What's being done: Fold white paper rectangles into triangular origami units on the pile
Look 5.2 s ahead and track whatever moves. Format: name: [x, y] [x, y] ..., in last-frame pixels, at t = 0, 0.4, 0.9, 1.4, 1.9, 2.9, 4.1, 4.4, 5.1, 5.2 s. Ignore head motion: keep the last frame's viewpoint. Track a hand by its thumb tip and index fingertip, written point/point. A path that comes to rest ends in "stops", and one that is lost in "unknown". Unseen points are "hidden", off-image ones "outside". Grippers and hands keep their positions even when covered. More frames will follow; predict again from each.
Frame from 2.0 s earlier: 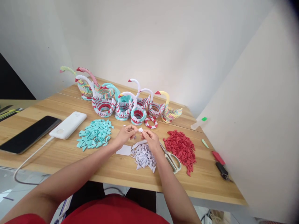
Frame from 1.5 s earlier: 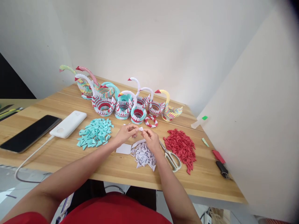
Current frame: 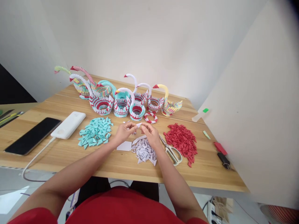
right hand: [142, 127]/[140, 124] [141, 129]/[140, 131] [143, 130]/[141, 130] [143, 132]/[140, 133] [143, 132]/[141, 133] [144, 129]/[143, 129] [141, 129]/[141, 127] [140, 130]/[140, 128] [139, 131]/[140, 127] [140, 130]/[140, 125]

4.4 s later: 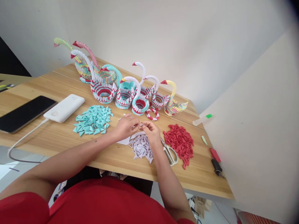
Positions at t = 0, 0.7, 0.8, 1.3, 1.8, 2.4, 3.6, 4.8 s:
right hand: [142, 125]/[142, 123] [141, 126]/[142, 122] [142, 126]/[143, 120] [146, 126]/[142, 125] [144, 127]/[141, 128] [144, 126]/[144, 123] [146, 124]/[144, 117] [145, 125]/[143, 127]

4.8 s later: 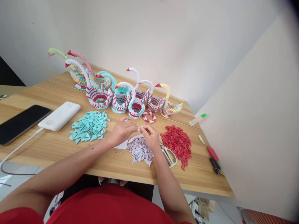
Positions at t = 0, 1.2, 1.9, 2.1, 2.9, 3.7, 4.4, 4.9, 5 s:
left hand: [137, 128]/[137, 131] [138, 129]/[136, 131] [138, 129]/[137, 130] [138, 129]/[137, 130] [137, 128]/[134, 132] [137, 128]/[137, 129] [138, 128]/[137, 124] [137, 129]/[138, 126] [138, 129]/[139, 127]
right hand: [141, 128]/[139, 130] [140, 129]/[138, 130] [141, 128]/[139, 128] [141, 128]/[139, 129] [140, 128]/[140, 131] [141, 127]/[140, 127] stops

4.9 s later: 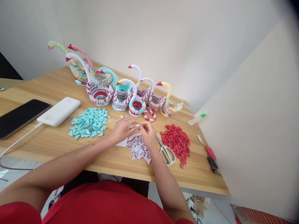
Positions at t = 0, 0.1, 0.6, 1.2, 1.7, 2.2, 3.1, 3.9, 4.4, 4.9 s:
left hand: [138, 127]/[138, 124] [138, 127]/[139, 125] [138, 127]/[139, 127] [138, 127]/[138, 127] [137, 126]/[138, 127] [138, 129]/[140, 126] [135, 127]/[138, 118] [138, 127]/[139, 127] [136, 123]/[136, 127] [137, 126]/[136, 128]

